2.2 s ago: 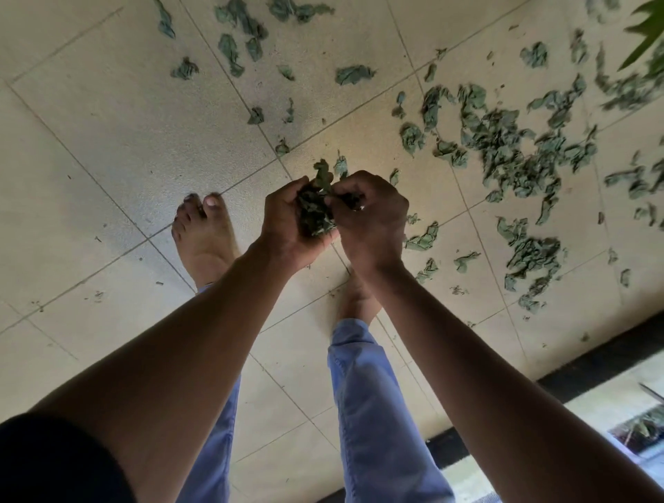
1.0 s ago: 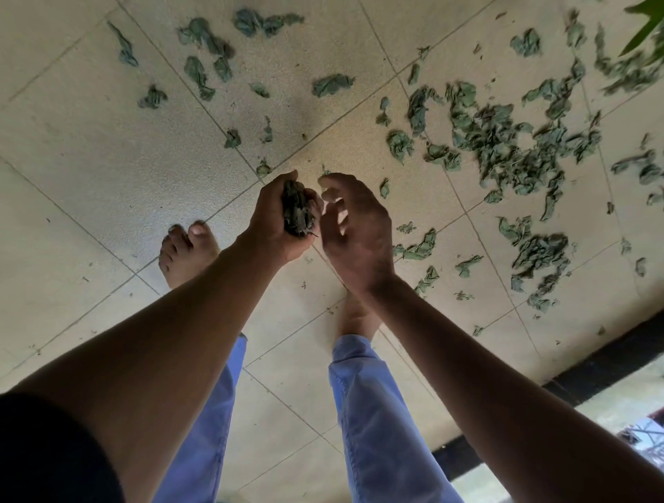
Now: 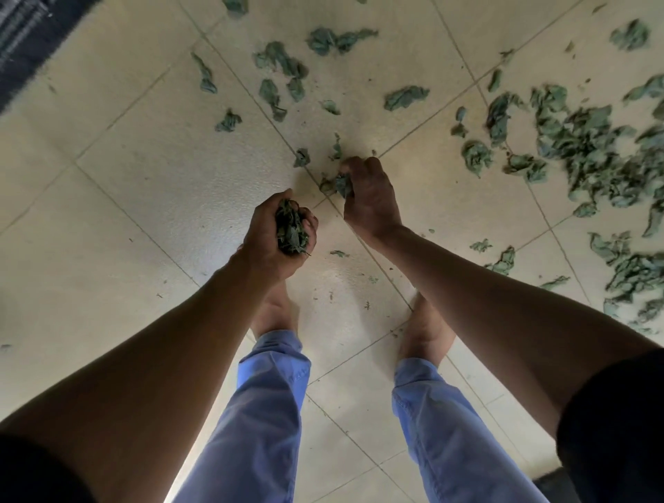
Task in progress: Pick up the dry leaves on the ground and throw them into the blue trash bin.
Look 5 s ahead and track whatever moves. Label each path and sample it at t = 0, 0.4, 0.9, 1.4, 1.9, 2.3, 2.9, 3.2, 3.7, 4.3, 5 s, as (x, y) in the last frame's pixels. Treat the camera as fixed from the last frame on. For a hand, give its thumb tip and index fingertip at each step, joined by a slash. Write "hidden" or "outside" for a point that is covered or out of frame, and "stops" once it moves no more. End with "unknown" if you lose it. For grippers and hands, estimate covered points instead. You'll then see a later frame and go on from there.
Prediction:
bunch of dry green leaves: (292, 227) (261, 214) (247, 216) (249, 217) (250, 225) (254, 240) (266, 226) (250, 207) (216, 183) (221, 179) (209, 191)
small clump of dry leaves: (338, 185) (296, 165) (296, 165) (297, 166) (310, 173) (306, 164) hidden hidden hidden hidden hidden
cluster of curled dry leaves: (280, 76) (280, 76) (280, 76) (280, 76) (280, 76) (280, 76) (280, 76) (280, 76) (280, 76) (253, 88) (207, 114)
left hand: (296, 193)/(294, 208) (263, 179)/(261, 195) (248, 179)/(247, 197) (250, 181)/(248, 198) (251, 189)/(248, 207) (257, 204)/(254, 221) (271, 194)/(272, 216) (253, 172)/(262, 197) (221, 151)/(247, 167) (274, 299)/(263, 255) (274, 297)/(262, 252)
right hand: (362, 198)/(347, 173) (321, 153)/(326, 113) (293, 132)/(314, 84) (314, 198)/(299, 163) (336, 193)/(320, 176) (337, 179)/(321, 182) (280, 220)/(271, 223) (273, 209)/(260, 201) (235, 152)/(220, 159) (274, 102)/(250, 80) (210, 153)/(187, 73)

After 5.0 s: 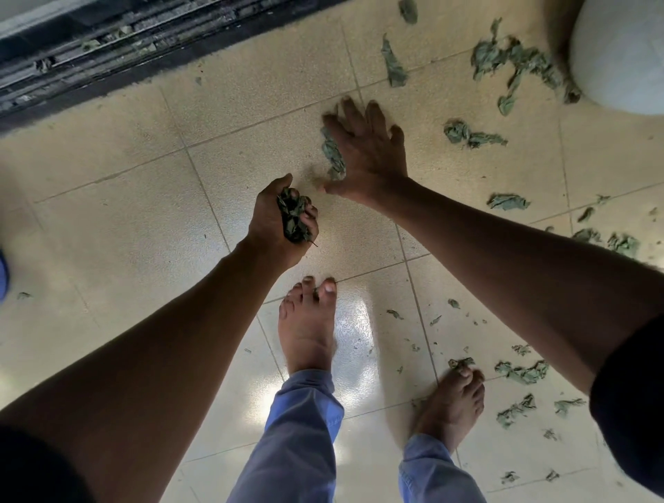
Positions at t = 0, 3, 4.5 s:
bunch of dry green leaves: (294, 215) (446, 265) (407, 170)
pile of dry green leaves: (516, 64) (516, 64) (490, 67)
left hand: (320, 336)/(323, 289) (451, 232)/(457, 249) (420, 133)/(413, 149)
right hand: (323, 190)/(333, 116) (522, 239)/(512, 225) (487, 118)/(482, 96)

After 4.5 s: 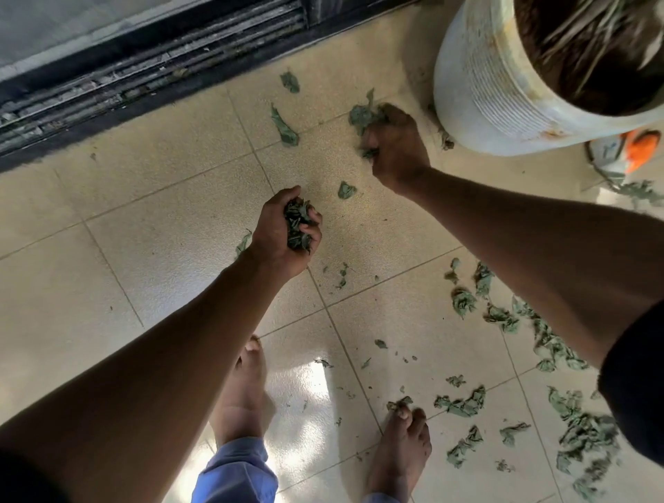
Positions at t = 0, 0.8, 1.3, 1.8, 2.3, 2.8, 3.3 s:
bunch of dry green leaves: (299, 224) (257, 223) (230, 240) (211, 283) (243, 281) (236, 274) (249, 287)
pile of dry green leaves: (368, 124) (356, 175) (356, 175) (356, 175) (350, 185) (339, 189) (335, 240)
left hand: (305, 190)/(300, 204) (259, 188)/(255, 201) (232, 205)/(226, 220) (214, 248)/(219, 255) (246, 247)/(244, 260) (242, 239)/(239, 253) (252, 254)/(250, 268)
right hand: (380, 166)/(371, 148) (298, 179)/(297, 150) (295, 172)/(280, 145) (244, 251)/(241, 239) (330, 206)/(336, 174) (317, 221)/(326, 169) (348, 235)/(337, 228)

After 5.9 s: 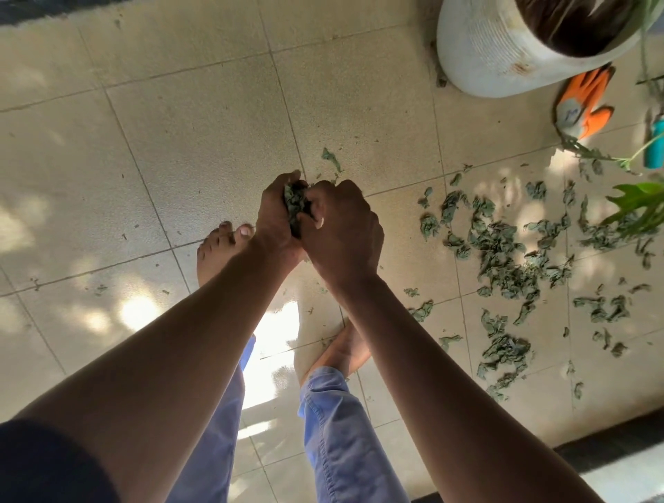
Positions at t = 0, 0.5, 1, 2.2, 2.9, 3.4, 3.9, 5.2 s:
bunch of dry green leaves: (297, 205) (269, 179) (268, 185) (322, 250) (353, 305) (370, 322) (380, 314) (381, 360)
loose clump of dry leaves: (409, 347) (409, 347) (409, 347) (409, 347) (409, 347) (398, 316) (400, 322) (400, 322)
left hand: (299, 183)/(307, 195) (275, 152)/(269, 160) (275, 160)/(269, 168) (323, 239)/(333, 259) (374, 293)/(367, 300) (392, 314)/(384, 315) (400, 306)/(394, 308) (401, 356)/(396, 356)
right hand: (305, 206)/(311, 193) (323, 191)/(330, 151) (340, 195)/(331, 176) (314, 306)/(333, 284) (394, 370)/(416, 362) (391, 325)/(405, 309) (446, 336)/(452, 329) (404, 412)/(425, 404)

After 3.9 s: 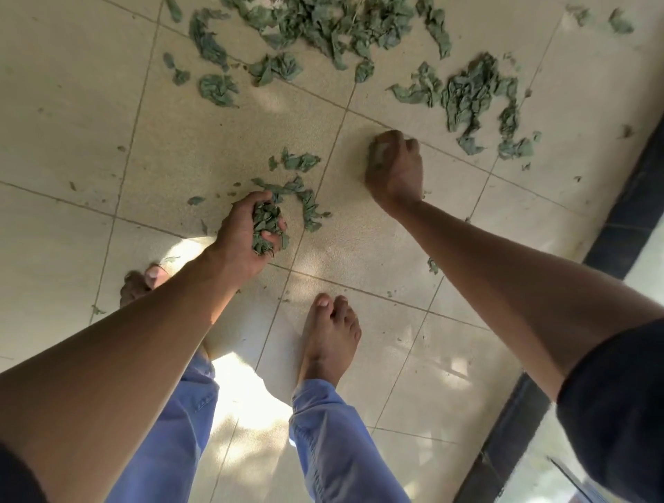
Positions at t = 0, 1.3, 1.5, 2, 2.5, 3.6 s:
bunch of dry green leaves: (267, 226) (307, 257) (300, 259) (257, 252) (226, 254) (217, 260)
loose clump of dry leaves: (301, 202) (301, 202) (301, 202) (283, 214) (257, 209) (257, 224)
left hand: (276, 196)/(271, 205) (344, 234)/(336, 241) (335, 236)/(326, 245) (272, 226)/(267, 233) (220, 226)/(209, 239) (196, 233)/(183, 249)
right hand: (376, 162)/(377, 147) (427, 270)/(440, 241) (421, 270)/(425, 247) (299, 242)/(302, 209) (283, 234)/(279, 192) (281, 233)/(259, 213)

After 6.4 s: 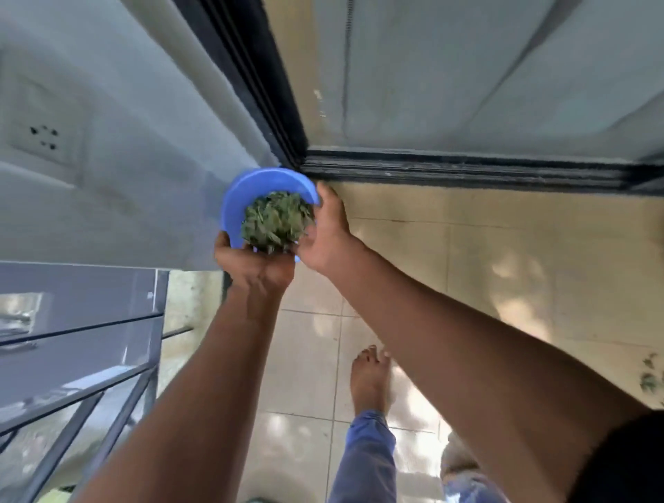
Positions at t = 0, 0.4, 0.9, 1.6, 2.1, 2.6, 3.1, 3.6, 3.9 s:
folded dry green leaf: (615, 421) (615, 421) (615, 421) (615, 421) (608, 414) (557, 397) (519, 389) (505, 389) (503, 392)
left hand: (230, 223)/(263, 215) (221, 205)/(247, 204) (479, 344)/(486, 341) (580, 421)/(583, 420) (588, 406)/(588, 416) (576, 392)/(587, 398) (537, 383)/(544, 387) (522, 382)/(527, 387) (519, 385)/(526, 390)
right hand: (315, 183)/(285, 196) (294, 174)/(284, 194) (499, 353)/(495, 349) (622, 428)/(636, 427) (615, 421)/(624, 424) (619, 417)/(615, 405) (583, 402)/(577, 384) (549, 383)/(542, 372) (551, 383)/(541, 377)

